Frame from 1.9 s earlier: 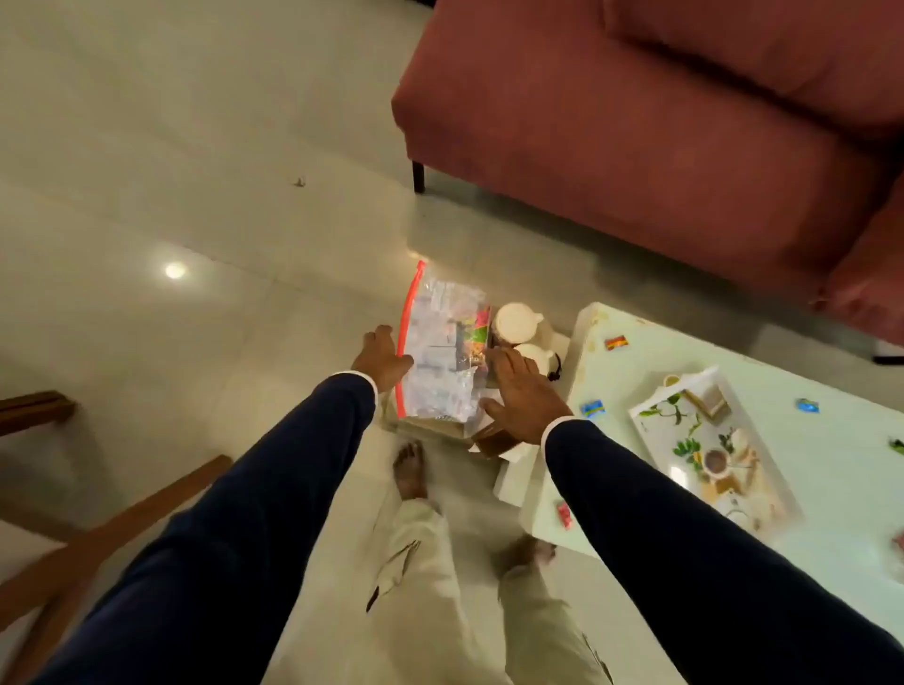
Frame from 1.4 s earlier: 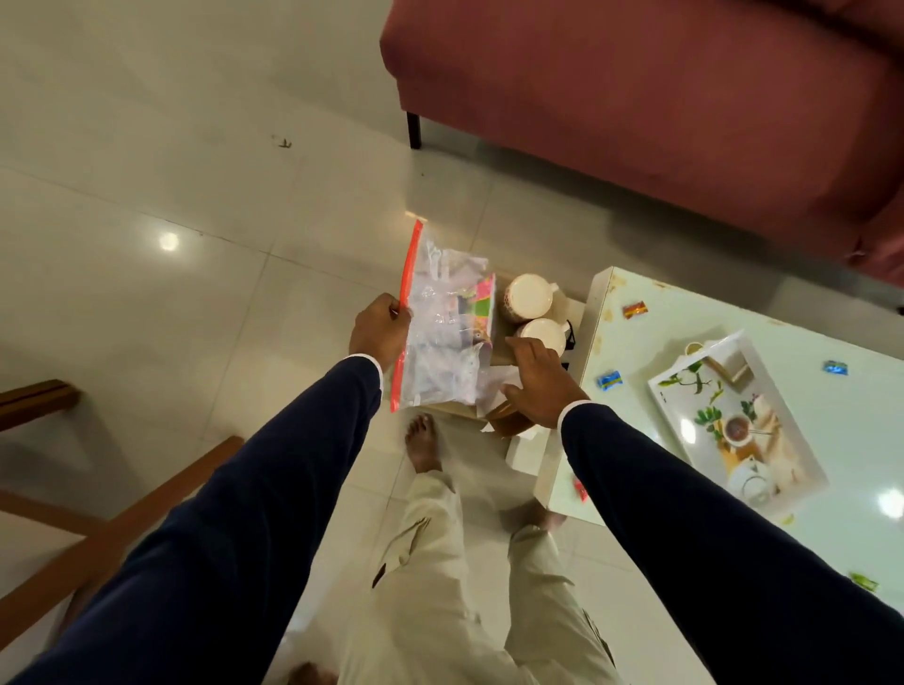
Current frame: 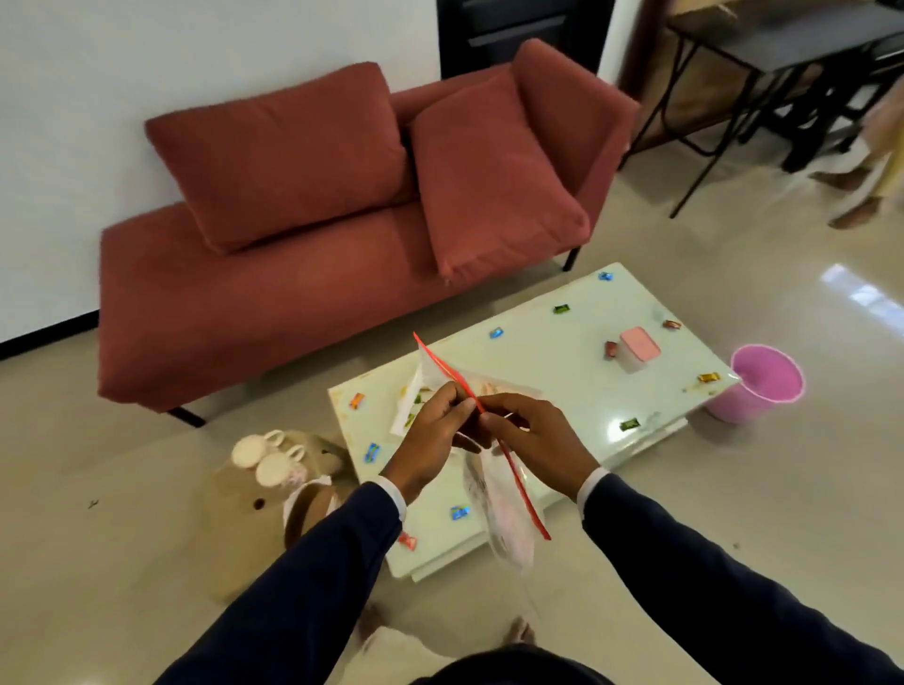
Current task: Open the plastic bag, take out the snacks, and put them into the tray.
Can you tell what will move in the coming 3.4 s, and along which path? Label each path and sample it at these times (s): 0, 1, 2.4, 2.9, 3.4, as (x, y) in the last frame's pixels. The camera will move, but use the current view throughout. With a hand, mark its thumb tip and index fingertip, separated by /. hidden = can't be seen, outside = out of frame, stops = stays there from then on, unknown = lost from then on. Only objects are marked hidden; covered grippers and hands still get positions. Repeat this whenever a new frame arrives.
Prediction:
clear zip bag with red seal: (487, 459) (515, 426) (577, 327) (561, 326) (561, 317)
left hand: (469, 400)/(480, 413) (502, 369)/(510, 379) (570, 303)/(578, 305) (513, 326)/(523, 327) (520, 305)/(521, 309)
right hand: (486, 413)/(470, 403) (526, 391)/(511, 393) (582, 300)/(584, 310) (579, 274)/(577, 273) (565, 320)/(544, 315)

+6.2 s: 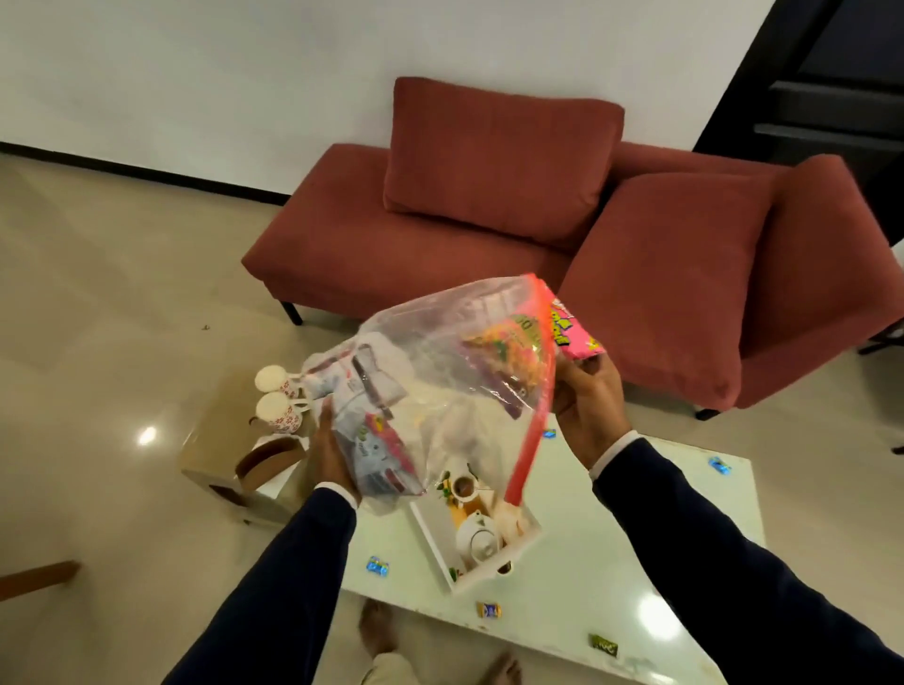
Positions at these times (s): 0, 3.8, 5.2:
clear zip bag with red seal: hidden (378, 447) (386, 471)
pink and green snack packet: (534, 343) (403, 437) (403, 437)
pink and green snack packet: hidden (377, 443) (428, 415)
dark brown snack packet: hidden (321, 452) (335, 467)
red and yellow snack packet: hidden (293, 437) (312, 444)
right hand: (543, 355)/(551, 340) (382, 446)/(393, 452) (445, 421)/(440, 423)

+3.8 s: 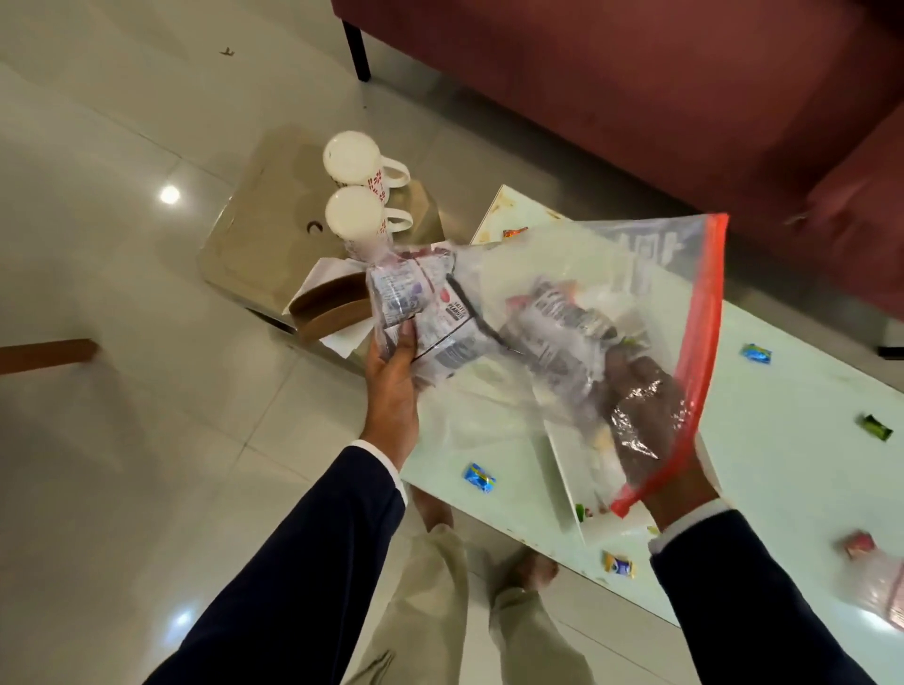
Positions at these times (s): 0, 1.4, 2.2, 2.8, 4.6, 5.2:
clear zip bag with red seal: (558, 346) (538, 374) (639, 445) (610, 450) (536, 449) (630, 480)
pink and green snack packet: (565, 343) (627, 305) stops
dark brown snack packet: (449, 328) (458, 350) (525, 392) (525, 422) (612, 365) (612, 365)
red and yellow snack packet: (403, 290) (420, 302) (519, 323) (510, 345) (472, 354) (545, 397)
left hand: (412, 325)/(408, 299) (434, 346)/(424, 325) (504, 352)/(512, 327) (503, 346)/(492, 333) (449, 349)/(476, 341) (534, 367)/(554, 387)
right hand: (616, 374)/(614, 378) (698, 330)/(687, 332) unknown

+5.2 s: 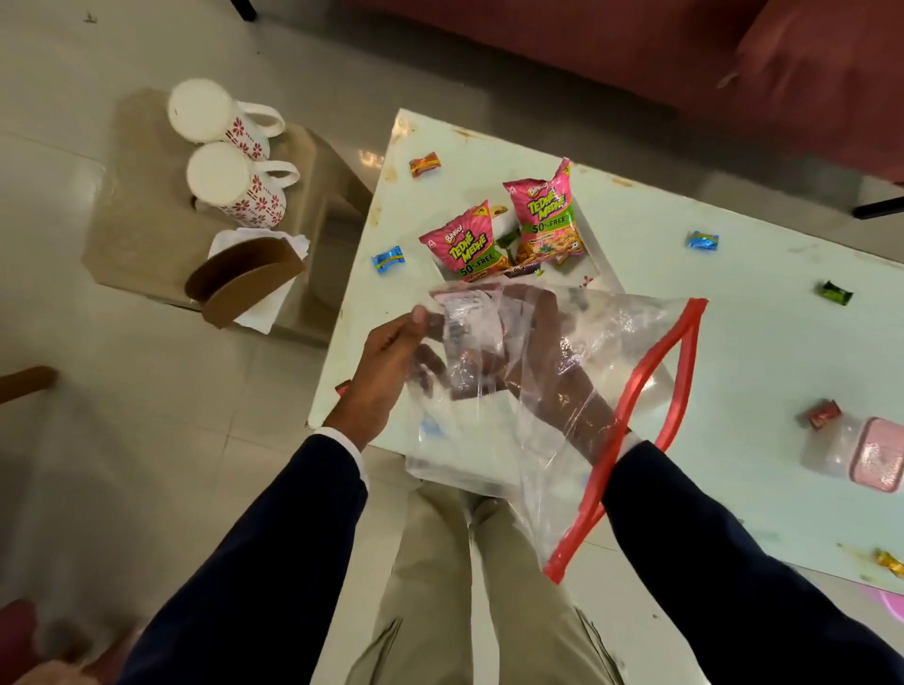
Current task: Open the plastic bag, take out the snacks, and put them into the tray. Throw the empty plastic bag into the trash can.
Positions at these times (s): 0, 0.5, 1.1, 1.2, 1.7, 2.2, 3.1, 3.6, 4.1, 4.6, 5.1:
clear zip bag with red seal: (544, 403) (477, 400) (321, 430) (300, 443) (373, 428) (451, 394) (449, 464) (495, 457) (522, 418) (656, 523) outside
red and yellow snack packet: (445, 334) (525, 366) (609, 311) (609, 305) (600, 286) (586, 258) (582, 274) (561, 266) stops
left hand: (426, 305)/(455, 322) (358, 302)/(382, 295) (290, 284)/(291, 311) (307, 299)/(299, 323) (483, 289)/(462, 328) (560, 284)/(554, 246) (382, 276)/(415, 289) (395, 283)/(417, 279) (543, 328)/(525, 279) (645, 560)/(748, 517) outside

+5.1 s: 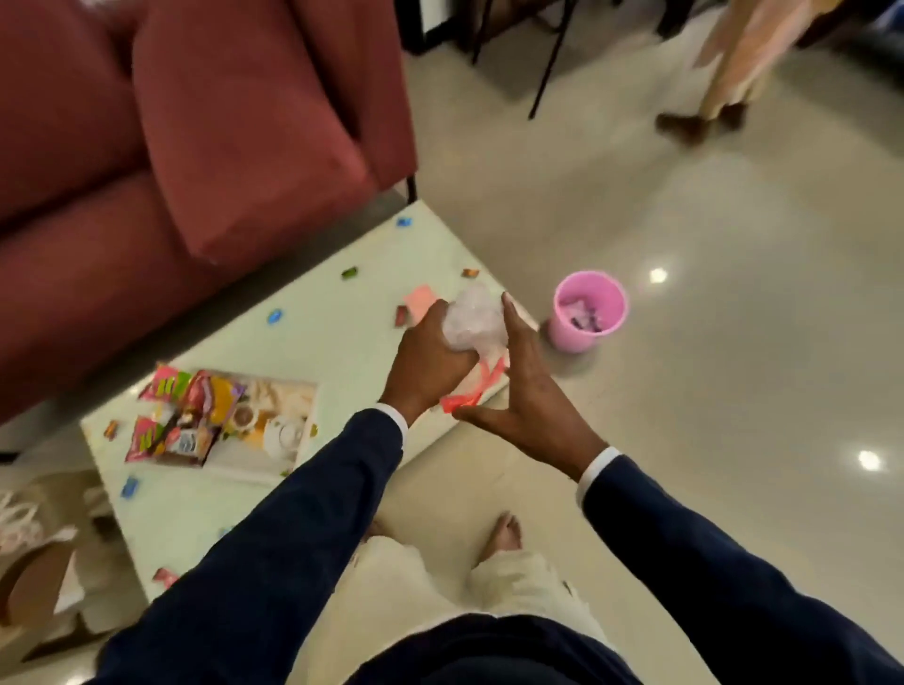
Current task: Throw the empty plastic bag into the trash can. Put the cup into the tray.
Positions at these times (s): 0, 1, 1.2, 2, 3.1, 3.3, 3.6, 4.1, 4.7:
clear zip bag with red seal: (476, 339) (680, 273) (660, 253) (649, 270) (578, 309) stops
left hand: (478, 341)/(466, 316) (723, 288)/(730, 231) (718, 237)/(699, 228) (679, 226)/(667, 230) (594, 298)/(565, 284) (600, 268)/(566, 255) (631, 198)/(581, 188) (609, 220)/(541, 204) (492, 485)/(400, 499)
right hand: (448, 411)/(503, 296) (729, 278)/(730, 250) (761, 247)/(774, 198) (696, 257)/(676, 240) (601, 283)/(581, 275) (610, 254)/(592, 243) (630, 195)/(598, 171) (602, 208)/(549, 166) (467, 415)/(390, 374)

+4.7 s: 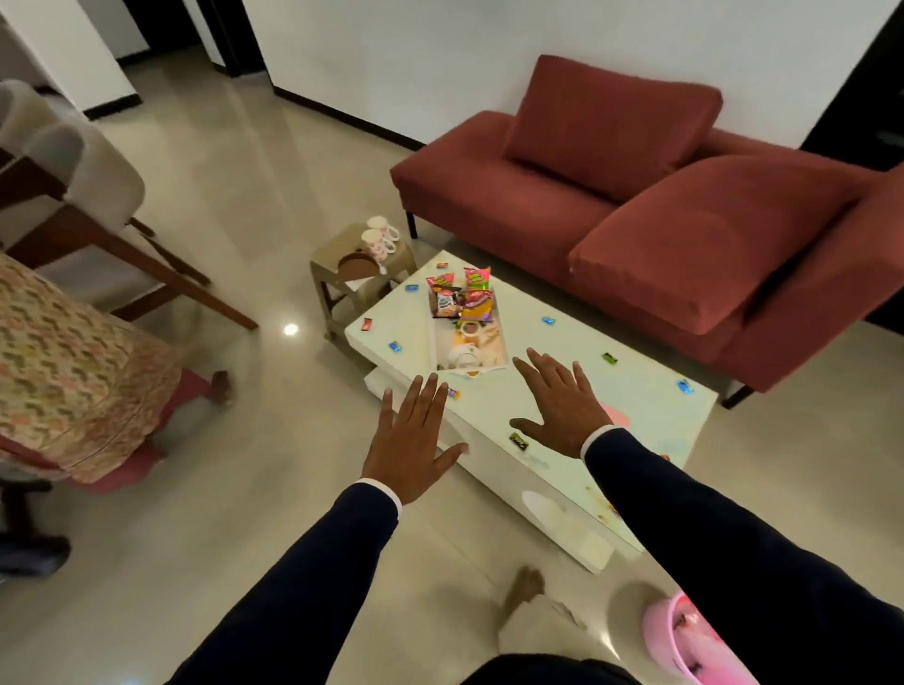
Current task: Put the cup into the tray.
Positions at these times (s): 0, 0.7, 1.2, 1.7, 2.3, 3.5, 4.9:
white mug with red flowers: (380, 227) (380, 227) (380, 227) (380, 227) (380, 227) (417, 233) (485, 341)
white mug with red flowers: (376, 242) (376, 242) (376, 242) (376, 242) (376, 242) (377, 241) (448, 306)
left hand: (463, 441)/(441, 383) (362, 290)/(344, 259) (298, 237)/(296, 215) (304, 213)/(312, 199) (350, 216)/(356, 211) (376, 248)/(385, 236) (442, 312)/(456, 298)
right hand: (508, 418)/(517, 357) (386, 291)/(390, 256) (318, 238)/(333, 216) (325, 214)/(341, 204) (367, 207)/(381, 205) (418, 221)/(419, 229) (479, 328)/(489, 346)

